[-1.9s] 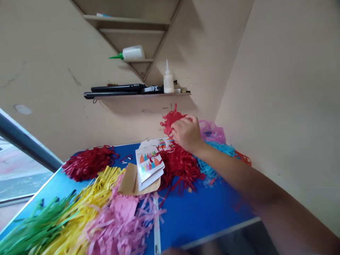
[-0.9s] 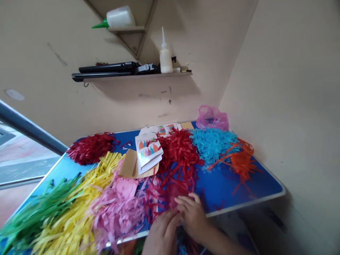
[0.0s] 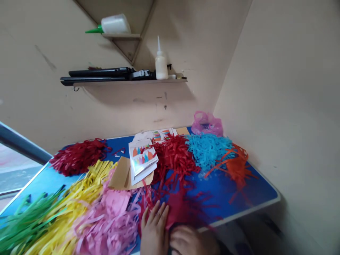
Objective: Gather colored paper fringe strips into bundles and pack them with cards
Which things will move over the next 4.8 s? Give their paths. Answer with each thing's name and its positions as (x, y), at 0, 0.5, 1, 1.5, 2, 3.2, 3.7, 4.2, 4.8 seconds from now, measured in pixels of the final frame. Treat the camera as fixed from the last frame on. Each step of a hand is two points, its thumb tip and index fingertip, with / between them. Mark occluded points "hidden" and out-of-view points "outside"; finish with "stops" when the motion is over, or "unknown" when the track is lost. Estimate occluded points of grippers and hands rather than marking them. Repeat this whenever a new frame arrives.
red paper fringe tassel: (176, 209) (187, 214) (179, 211) (181, 206) (174, 211) (176, 209) (178, 207) (176, 208) (175, 202)
left hand: (160, 223)/(170, 205) (172, 225)/(181, 213) (169, 230)/(171, 206) (182, 230)/(178, 207) (176, 227)/(178, 218) (164, 205)/(165, 208) (172, 212)/(171, 209) (167, 210)/(172, 206) (168, 199)/(167, 206)
right hand: (171, 241)/(169, 235) (218, 198)/(213, 194) (190, 221)/(181, 219) (184, 228)/(179, 223) (189, 224)/(181, 222) (184, 202)/(183, 206) (189, 208)/(184, 203) (182, 212)/(181, 206) (183, 198)/(185, 202)

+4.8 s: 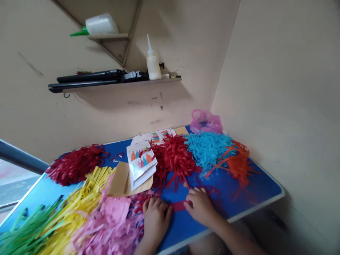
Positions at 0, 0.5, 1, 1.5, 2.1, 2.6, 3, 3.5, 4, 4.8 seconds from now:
red paper fringe tassel: (178, 207) (178, 206) (177, 206) (179, 205) (178, 203) (181, 210) (179, 208) (178, 207) (158, 230) outside
left hand: (170, 205)/(170, 212) (174, 213)/(176, 209) (171, 209)/(174, 213) (170, 205)/(169, 212) (175, 209)/(176, 209) (170, 213)/(172, 214) (170, 209)/(171, 211) (173, 206)/(177, 211) (168, 241)/(173, 242) outside
right hand: (186, 202)/(188, 206) (184, 206)/(184, 210) (183, 206)/(184, 207) (188, 198)/(191, 202) (184, 201)/(185, 204) (188, 203)/(190, 206) (186, 201)/(189, 202) (184, 204)/(185, 209) (172, 248)/(176, 242) outside

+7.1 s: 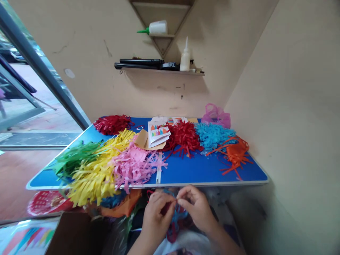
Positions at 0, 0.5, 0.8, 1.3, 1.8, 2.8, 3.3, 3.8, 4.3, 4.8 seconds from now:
red paper fringe tassel: (171, 216) (171, 213) (169, 213) (170, 211) (171, 210) (172, 211) (173, 211) (172, 210) (174, 209) (175, 205)
left hand: (174, 201)/(176, 205) (177, 203)/(178, 206) (177, 204)/(178, 211) (179, 205)/(180, 207) (179, 203)/(179, 207) (180, 205)/(180, 209) (182, 207)/(183, 209) (182, 205)/(182, 206) (182, 207)/(182, 201) (178, 203)/(177, 205)
right hand: (179, 201)/(180, 199) (183, 202)/(183, 204) (182, 204)/(184, 206) (184, 202)/(184, 205) (185, 202)/(185, 205) (185, 203)/(188, 208) (186, 203)/(189, 207) (187, 203)/(189, 205) (186, 202)/(185, 205) (185, 201)/(184, 202)

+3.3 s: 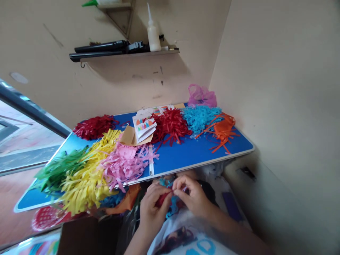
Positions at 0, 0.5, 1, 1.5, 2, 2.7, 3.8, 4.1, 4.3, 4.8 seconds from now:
red paper fringe tassel: (163, 200) (162, 198) (165, 197) (166, 194) (161, 186) (167, 185) (170, 204) (169, 208) (166, 212) (169, 211)
white ribbon string: hidden hidden hidden hidden hidden hidden (187, 181) (191, 173) (172, 180) (165, 184)
left hand: (171, 194)/(172, 195) (171, 192)/(172, 192) (172, 193)/(172, 188) (167, 190)/(167, 193) (166, 193)/(170, 192) (172, 189)/(172, 193) (171, 185)/(170, 188) (169, 186)/(168, 188) (164, 186)/(162, 187) (159, 191)/(156, 190)
right hand: (175, 189)/(177, 192) (176, 189)/(178, 190) (176, 187)/(175, 191) (174, 187)/(173, 189) (174, 188)/(171, 193) (175, 187)/(174, 192) (206, 174)/(203, 174) (228, 152)/(226, 153) (226, 154)/(223, 158) (169, 181)/(169, 189)

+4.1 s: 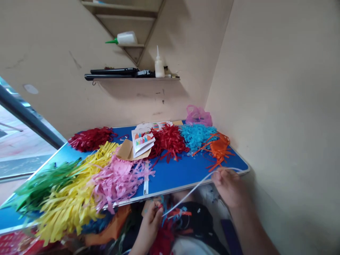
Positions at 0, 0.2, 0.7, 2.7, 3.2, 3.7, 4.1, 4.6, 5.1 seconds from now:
red paper fringe tassel: (163, 237) (160, 241) (163, 240) hidden hidden hidden hidden (161, 253) (161, 253)
white ribbon string: (189, 194) (169, 201) (161, 205) outside outside outside (118, 240) (109, 230) outside
pink paper fringe tassel: hidden hidden hidden hidden hidden hidden (90, 251) (109, 238) outside
orange plastic bag: (113, 229) (113, 229) (113, 229) (116, 244) (119, 238) (113, 247) (109, 254) (105, 248) (105, 248)
left hand: (165, 208)/(163, 211) (159, 208)/(157, 210) (154, 214)/(151, 212) (126, 240)/(125, 237) unknown
right hand: (224, 172)/(223, 173) (222, 174)/(220, 179) (166, 202)/(165, 212) (129, 241)/(132, 235) (130, 239)/(126, 229) (127, 246)/(126, 238) (119, 241)/(115, 230) (111, 233)/(107, 234) (121, 233)/(125, 231)

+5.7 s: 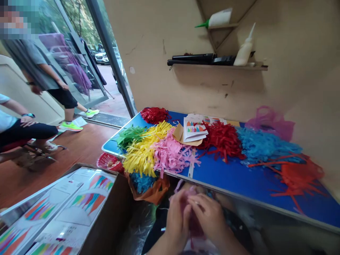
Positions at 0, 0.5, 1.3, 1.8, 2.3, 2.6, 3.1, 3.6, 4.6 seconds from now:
white ribbon string: (178, 187) (190, 195) (189, 196) (193, 195) (193, 200) (189, 197) (254, 210) (250, 211) hidden
pink paper fringe tassel: (191, 212) (192, 226) (191, 228) (185, 229) (186, 229) (193, 229) (189, 198) (180, 212) hidden
left hand: (183, 205)/(182, 196) (190, 199)/(191, 208) (191, 203)/(189, 205) (188, 198)/(187, 202) (191, 200)/(190, 205) (195, 208)/(195, 206) (187, 200)/(187, 204) (175, 174)/(176, 173) (156, 144)/(154, 148)
right hand: (192, 201)/(188, 202) (189, 196)/(189, 202) (192, 201)/(193, 207) (197, 199)/(193, 210) (196, 201)/(193, 214) (193, 201)/(193, 206) unknown

